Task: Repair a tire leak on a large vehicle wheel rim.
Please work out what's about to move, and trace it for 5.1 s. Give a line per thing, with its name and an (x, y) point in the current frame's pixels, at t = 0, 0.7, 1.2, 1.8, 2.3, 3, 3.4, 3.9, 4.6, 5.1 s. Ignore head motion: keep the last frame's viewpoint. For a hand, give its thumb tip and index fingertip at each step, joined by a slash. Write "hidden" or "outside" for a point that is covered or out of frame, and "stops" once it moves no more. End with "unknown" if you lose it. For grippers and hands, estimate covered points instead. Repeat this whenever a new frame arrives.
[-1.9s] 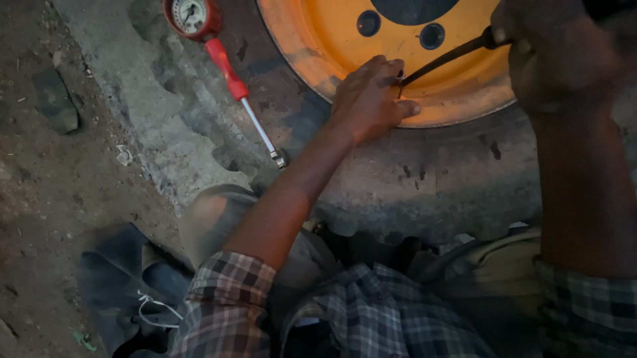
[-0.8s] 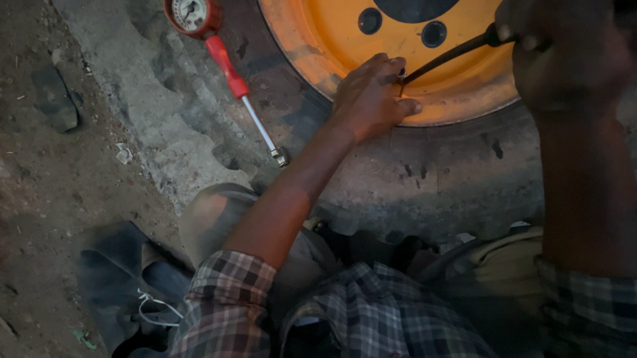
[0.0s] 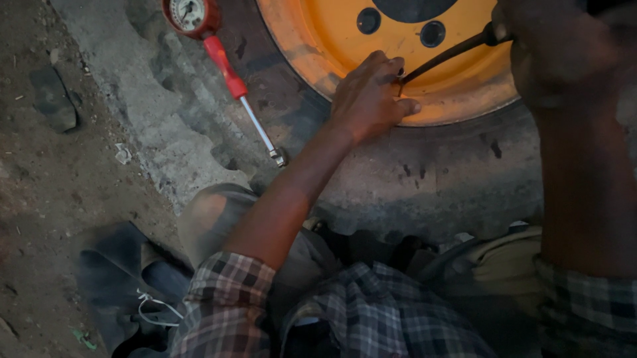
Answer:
right hand: (520, 13)/(506, 16) (517, 13)/(506, 18) (516, 14)/(504, 24) (521, 16)/(509, 33) (510, 9)/(504, 20) (514, 11)/(505, 21) (513, 18)/(505, 23) (518, 19)/(512, 21) (517, 15)/(508, 26) (517, 16)/(509, 30)

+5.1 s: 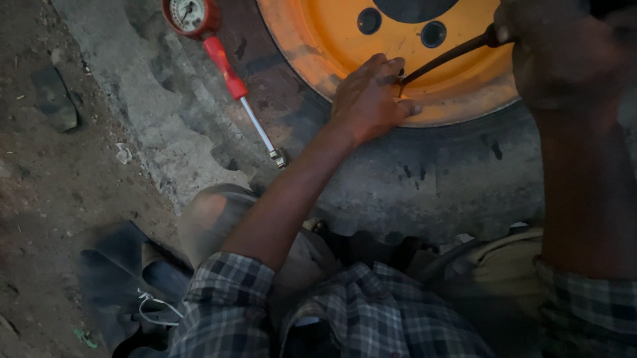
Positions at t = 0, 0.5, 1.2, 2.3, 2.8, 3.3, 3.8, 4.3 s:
right hand: (517, 16)/(508, 31) (528, 10)/(516, 17) (521, 15)/(512, 25) (523, 11)/(514, 23) (596, 18)/(587, 23) unknown

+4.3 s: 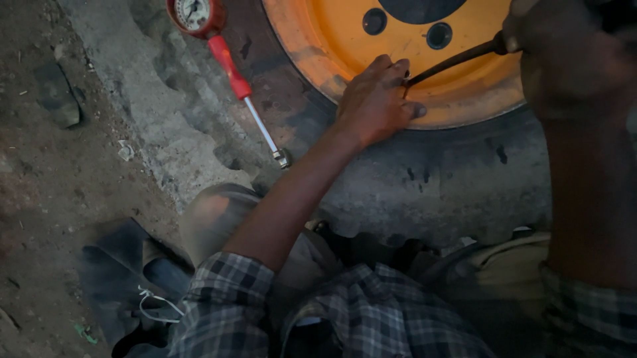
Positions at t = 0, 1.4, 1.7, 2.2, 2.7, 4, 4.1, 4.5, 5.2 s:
right hand: (521, 32)/(518, 36) (519, 33)/(517, 36) (521, 30)/(519, 34) (522, 23)/(516, 28) (523, 30)/(518, 31) (526, 29)/(520, 28) (528, 26)/(522, 26) (531, 22)/(526, 25) (532, 9)/(526, 15)

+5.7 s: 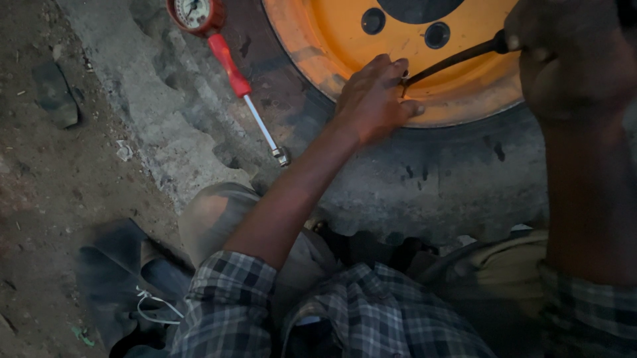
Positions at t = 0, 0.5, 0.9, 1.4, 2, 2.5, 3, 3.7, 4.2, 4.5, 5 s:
right hand: (531, 27)/(523, 31) (533, 22)/(521, 35) (527, 24)/(522, 22) (534, 27)/(529, 38) (527, 21)/(526, 34) (529, 32)/(527, 6) (522, 30)/(525, 36) (522, 32)/(526, 40) (517, 28)/(524, 42) (522, 27)/(523, 36) (536, 33)/(529, 39)

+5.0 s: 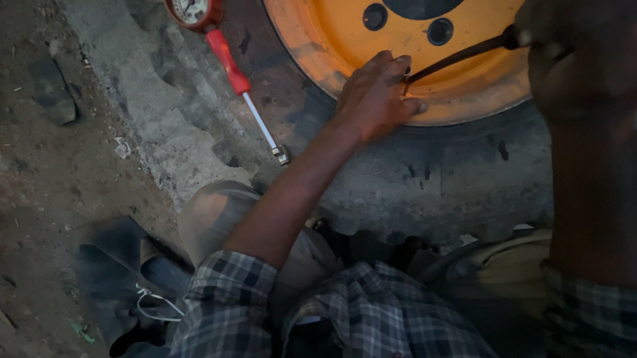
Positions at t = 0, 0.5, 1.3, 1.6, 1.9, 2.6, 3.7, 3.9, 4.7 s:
right hand: (544, 29)/(536, 36) (536, 28)/(532, 34) (531, 24)/(535, 40) (529, 27)/(536, 40) (534, 20)/(533, 31) (549, 28)/(546, 38) (532, 28)/(531, 12) (541, 29)/(542, 6) (549, 27)/(544, 0)

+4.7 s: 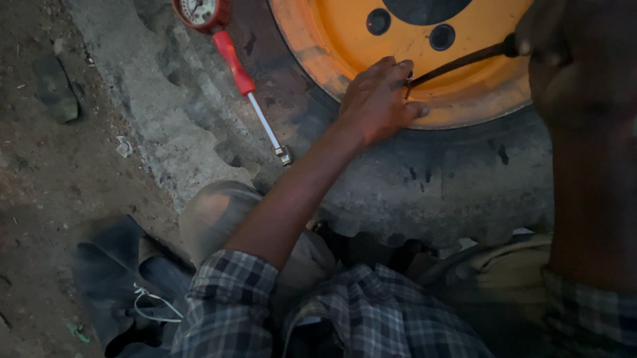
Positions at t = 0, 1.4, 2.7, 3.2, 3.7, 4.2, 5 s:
right hand: (548, 34)/(542, 9) (588, 34)/(543, 51) (528, 37)/(529, 29) (544, 33)/(532, 12) (540, 36)/(525, 16) (546, 35)/(538, 8) (542, 28)/(536, 3)

